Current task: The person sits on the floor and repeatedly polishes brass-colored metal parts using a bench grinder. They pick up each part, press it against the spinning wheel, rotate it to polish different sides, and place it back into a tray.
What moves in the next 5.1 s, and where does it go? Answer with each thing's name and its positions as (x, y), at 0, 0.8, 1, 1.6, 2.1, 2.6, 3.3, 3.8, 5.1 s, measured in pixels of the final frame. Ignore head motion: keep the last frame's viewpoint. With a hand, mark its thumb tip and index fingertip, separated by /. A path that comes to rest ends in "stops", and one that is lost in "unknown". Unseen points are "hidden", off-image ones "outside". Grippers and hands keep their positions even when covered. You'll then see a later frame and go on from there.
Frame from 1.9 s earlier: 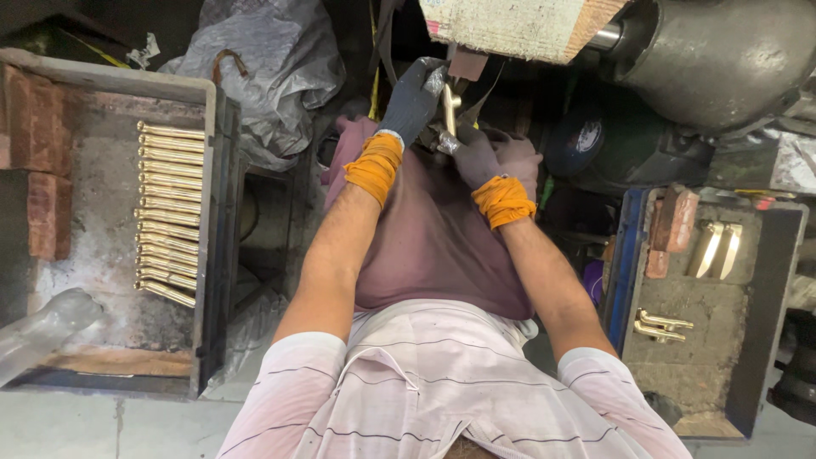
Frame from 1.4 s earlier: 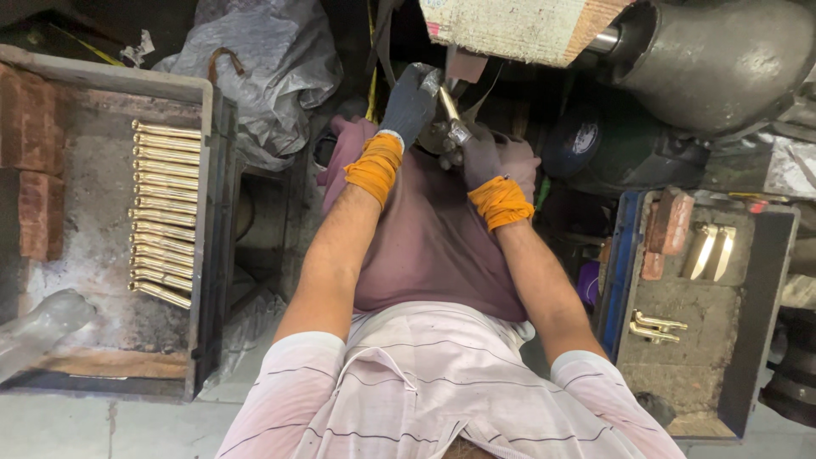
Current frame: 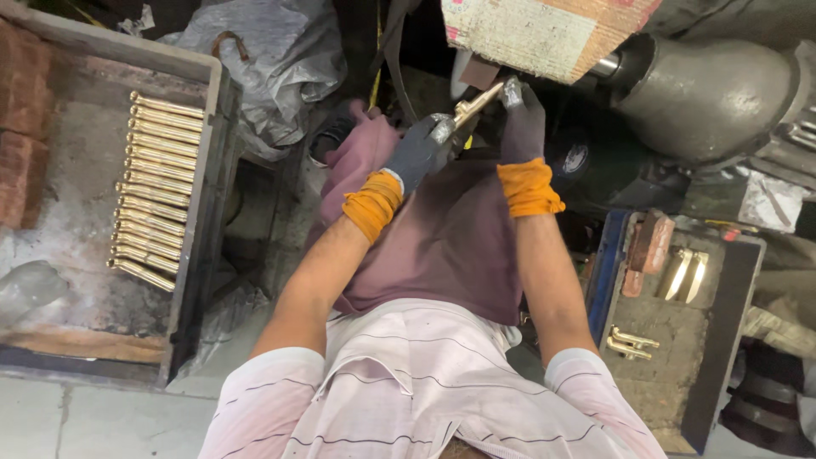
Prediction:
brass door handle: (477, 103) (467, 106) (472, 103) (464, 105) (456, 109) (455, 108) (462, 104) (457, 103) (464, 116)
left hand: (446, 129)/(452, 125) (449, 127)/(454, 128) (445, 121)/(452, 120) (432, 89)/(428, 79) (434, 84)/(429, 94) (432, 102)/(426, 87) (427, 83)/(424, 79) (433, 93)/(426, 86) (442, 96)/(437, 97)
right hand: (512, 87)/(498, 88) (488, 88)/(488, 88) (506, 82)/(496, 85) (479, 119)/(479, 102) (481, 113)/(471, 121) (480, 105)/(471, 119) (475, 120)/(477, 98) (479, 112)/(476, 103) (501, 116)/(484, 119)

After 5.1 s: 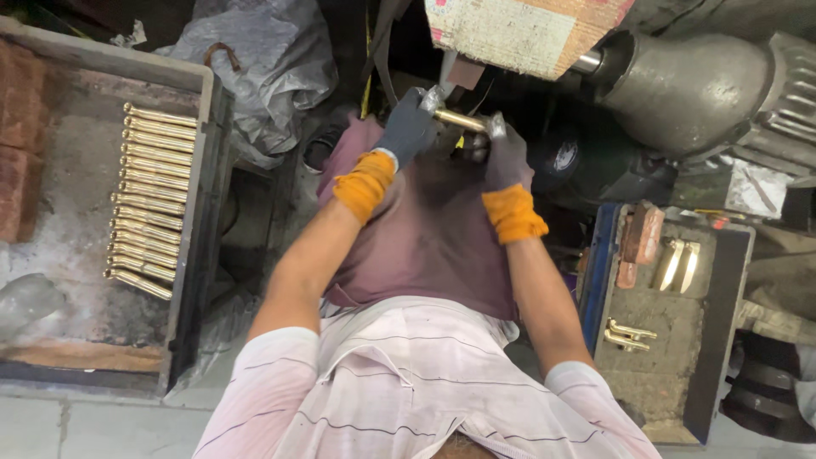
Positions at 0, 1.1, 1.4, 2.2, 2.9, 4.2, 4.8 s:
brass door handle: (460, 120) (475, 152) (448, 111) (447, 103) (459, 152) (445, 145) (458, 129)
reddish-brown polishing compound bar: (643, 235) (643, 235) (643, 235) (643, 235) (643, 235) (645, 227) (534, 175)
left hand: (438, 101)/(434, 102) (436, 129)/(438, 130) (429, 90)/(422, 101) (424, 83)/(421, 85) (446, 115)/(448, 97) (425, 137)/(426, 135) (440, 122)/(441, 121)
right hand: (496, 119)/(480, 122) (500, 170)/(497, 145) (470, 108)/(461, 113) (473, 106)/(465, 105) (462, 185)/(445, 165) (632, 223)/(646, 226) (507, 186)/(533, 159)

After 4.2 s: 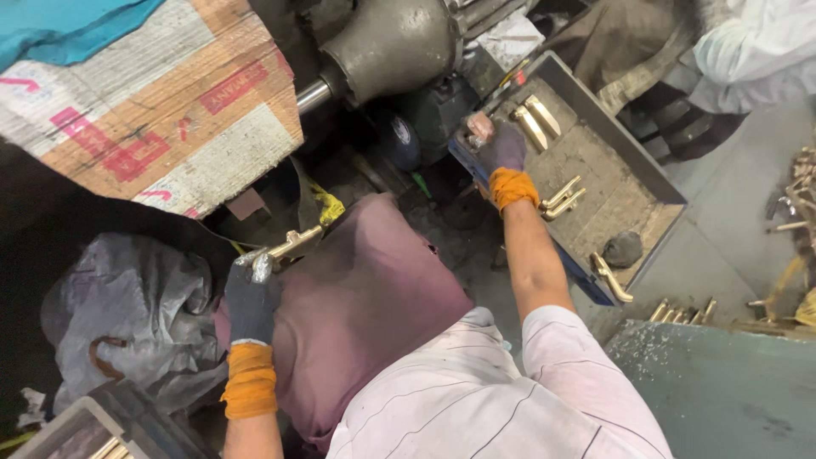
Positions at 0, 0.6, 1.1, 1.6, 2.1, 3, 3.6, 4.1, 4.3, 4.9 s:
brass door handle: (286, 246) (284, 222) (268, 224) (274, 227) (282, 228) (288, 243) (292, 229) (269, 213) stops
reddish-brown polishing compound bar: (482, 131) (344, 220) (288, 229) (297, 215) (462, 123) (485, 134) (508, 129) stops
left hand: (264, 261)/(265, 255) (266, 234)/(268, 230) (261, 224)/(259, 228) (266, 236)/(262, 231) (257, 247)/(257, 236) (279, 248)/(284, 240) (271, 250)/(274, 239) (261, 223)/(252, 216) (248, 224)/(243, 221) (247, 221)/(247, 221)
right hand: (475, 134)/(488, 123) (340, 242)/(337, 203) (288, 235)/(284, 224) (299, 233)/(294, 199) (441, 135)/(457, 111) (474, 151)/(492, 126) (322, 226)/(311, 210) (295, 196)/(282, 190) (297, 203)/(293, 199) (295, 205)/(287, 200)

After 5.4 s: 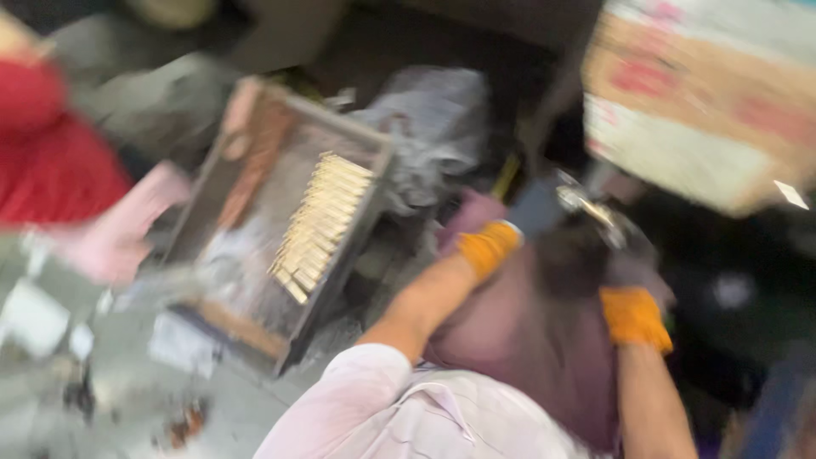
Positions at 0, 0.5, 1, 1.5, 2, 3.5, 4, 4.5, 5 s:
brass door handle: (590, 209) (583, 210) (562, 204) (580, 212) (583, 208) (575, 232) (573, 218) (570, 218) (575, 213)
left hand: (579, 198)/(580, 198) (562, 204)/(571, 184) (557, 184)/(560, 181) (585, 180)/(588, 166) (587, 168)/(580, 162) (540, 233)/(543, 211) (560, 239)/(556, 239) (565, 238)/(557, 240) (559, 229)/(553, 216)
right hand: (597, 219)/(603, 206) (606, 226)/(596, 225) (583, 236)/(577, 227) (568, 233)/(577, 232) (589, 235)/(597, 233) (612, 249)/(615, 229) (608, 207)/(606, 195) (602, 204)/(594, 196) (609, 204)/(615, 191)

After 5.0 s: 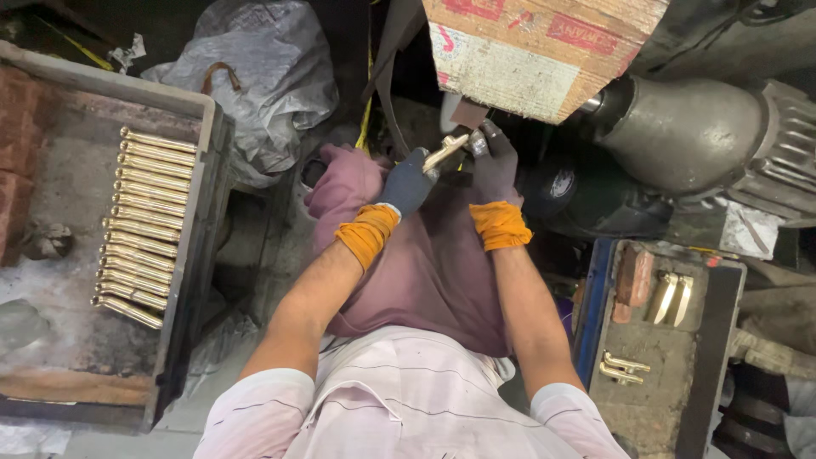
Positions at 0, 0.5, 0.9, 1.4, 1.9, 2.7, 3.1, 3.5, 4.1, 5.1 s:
left hand: (437, 169)/(428, 157) (428, 169)/(433, 167) (447, 149)/(452, 161) (417, 142)/(426, 148) (412, 133)/(416, 130) (423, 133)/(412, 139) (419, 133)/(410, 134) (425, 133)/(419, 141) (424, 141)/(430, 129) (454, 130)/(443, 127)
right hand: (476, 136)/(479, 122) (472, 138)/(469, 128) (483, 126)/(483, 124) (493, 166)/(494, 146) (465, 157)/(461, 153) (452, 147)/(442, 148) (453, 155)/(444, 149) (455, 156)/(446, 152) (451, 172)/(460, 163) (440, 165)/(435, 156)

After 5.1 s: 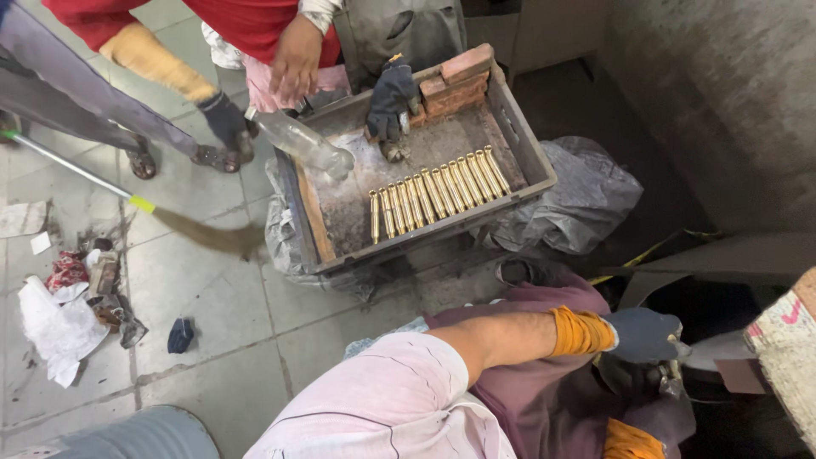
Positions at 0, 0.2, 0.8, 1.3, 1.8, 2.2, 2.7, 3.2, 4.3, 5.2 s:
brass door handle: (672, 365) (672, 370) (671, 370) (677, 376) (653, 367) (658, 390) (670, 374) (676, 340) (668, 332) (664, 346)
left hand: (687, 352)/(673, 339) (686, 350)/(666, 339) (689, 347)/(674, 338) (668, 370)/(675, 364) (633, 334)/(648, 330) (665, 356)/(671, 350) (665, 357)/(676, 351) (658, 328)/(686, 320) (659, 325)/(659, 316) (633, 319)/(651, 319)
right hand: (651, 359)/(650, 349) (652, 356)/(650, 347) (652, 343)/(647, 337) (670, 388)/(663, 381) (659, 407)/(646, 397) (655, 434)/(664, 421) (677, 426)/(687, 411) (688, 373)/(701, 364) (691, 367)/(691, 362) (695, 382)/(689, 378)

